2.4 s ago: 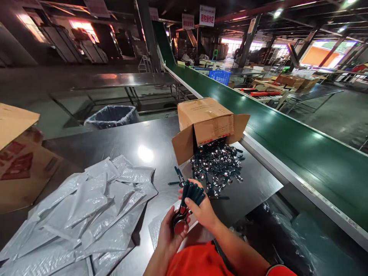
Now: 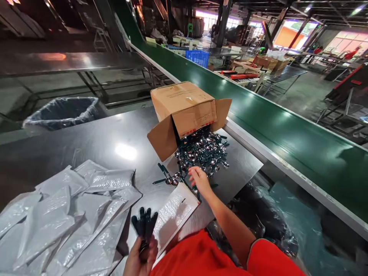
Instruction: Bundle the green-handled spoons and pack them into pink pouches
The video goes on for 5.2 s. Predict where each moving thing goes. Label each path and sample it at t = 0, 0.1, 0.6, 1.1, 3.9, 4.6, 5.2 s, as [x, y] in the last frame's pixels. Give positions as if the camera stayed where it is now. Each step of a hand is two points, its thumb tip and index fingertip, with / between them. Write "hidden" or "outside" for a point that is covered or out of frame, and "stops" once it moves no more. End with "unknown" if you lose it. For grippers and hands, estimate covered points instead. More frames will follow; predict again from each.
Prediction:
first bundle of green-handled spoons: [144, 234] [131, 240] [136, 234] [134, 237] [161, 213] [152, 220] [155, 220]
left hand: [146, 232]/[144, 241] [142, 236]/[139, 245] [140, 238]/[139, 245] [138, 242]/[137, 251] [155, 218]/[157, 219] [145, 222]/[145, 226] [148, 223]/[149, 226]
right hand: [192, 175]/[188, 176] [203, 177]/[200, 178] [218, 180]/[216, 182] [196, 179]/[193, 179] [167, 208]/[170, 188] [159, 210]/[161, 192] [159, 214]/[158, 211]

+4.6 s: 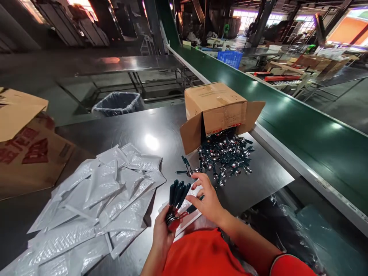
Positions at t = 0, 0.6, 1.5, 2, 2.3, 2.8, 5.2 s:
first bundle of green-handled spoons: [176, 204] [181, 204] [186, 211] [189, 214] [222, 193] [219, 193] hidden
pale pink padded pouch: [185, 214] [185, 214] [185, 214] [185, 214] [186, 196] [182, 206] hidden
left hand: [171, 204]/[171, 207] [173, 206]/[173, 208] [182, 207]/[181, 213] [185, 206]/[183, 214] [198, 198]/[199, 199] [201, 200]/[199, 197] unknown
right hand: [187, 195]/[190, 180] [188, 199]/[187, 196] [184, 204]/[183, 186] [192, 200]/[194, 199] [228, 183]/[230, 188] [229, 185]/[231, 191] unknown

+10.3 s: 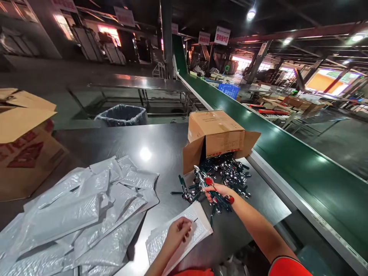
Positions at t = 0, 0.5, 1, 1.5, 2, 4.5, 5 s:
second bundle of green-handled spoons: [213, 192] [210, 198] [210, 193] [200, 205] [196, 214] [180, 234] [179, 231]
left hand: [192, 220]/[190, 224] [195, 189]/[196, 190] [174, 188]/[176, 194] [168, 188]/[172, 188] [174, 192]/[172, 198] [158, 199]/[161, 205] [161, 197]/[164, 202]
right hand: [201, 189]/[208, 193] [195, 194]/[199, 196] [203, 185]/[210, 189] [197, 214]/[203, 214] [194, 226]/[197, 222] [172, 223]/[174, 221] [176, 210]/[177, 210]

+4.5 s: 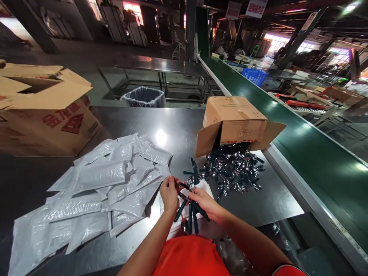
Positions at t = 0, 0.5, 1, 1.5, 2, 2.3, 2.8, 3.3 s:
second bundle of green-handled spoons: [191, 205] [190, 203] [188, 199] [191, 204] [192, 205] [192, 208] [187, 212] [185, 214]
right hand: [184, 195]/[186, 194] [188, 185]/[189, 186] [187, 191]/[187, 191] [186, 191]/[188, 198] [187, 189]/[191, 191] [187, 188]/[190, 187] [179, 197]/[181, 199] [196, 181]/[196, 188]

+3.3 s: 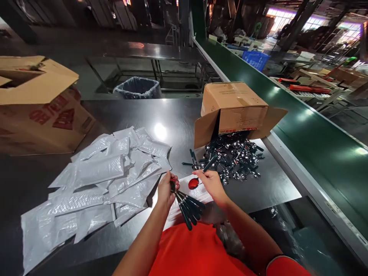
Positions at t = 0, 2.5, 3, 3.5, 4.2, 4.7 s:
second bundle of green-handled spoons: [184, 203] [173, 193] [191, 189] [169, 187] [177, 193] [177, 194]
left hand: [171, 167]/[172, 176] [141, 166]/[147, 183] [183, 181]/[189, 187] [173, 185]/[172, 192] [175, 192]/[176, 194] [177, 194]/[178, 199]
right hand: [194, 171]/[194, 179] [186, 184]/[185, 181] [197, 174]/[197, 172] [201, 180]/[198, 190] [195, 189]/[188, 180] [193, 191]/[185, 184]

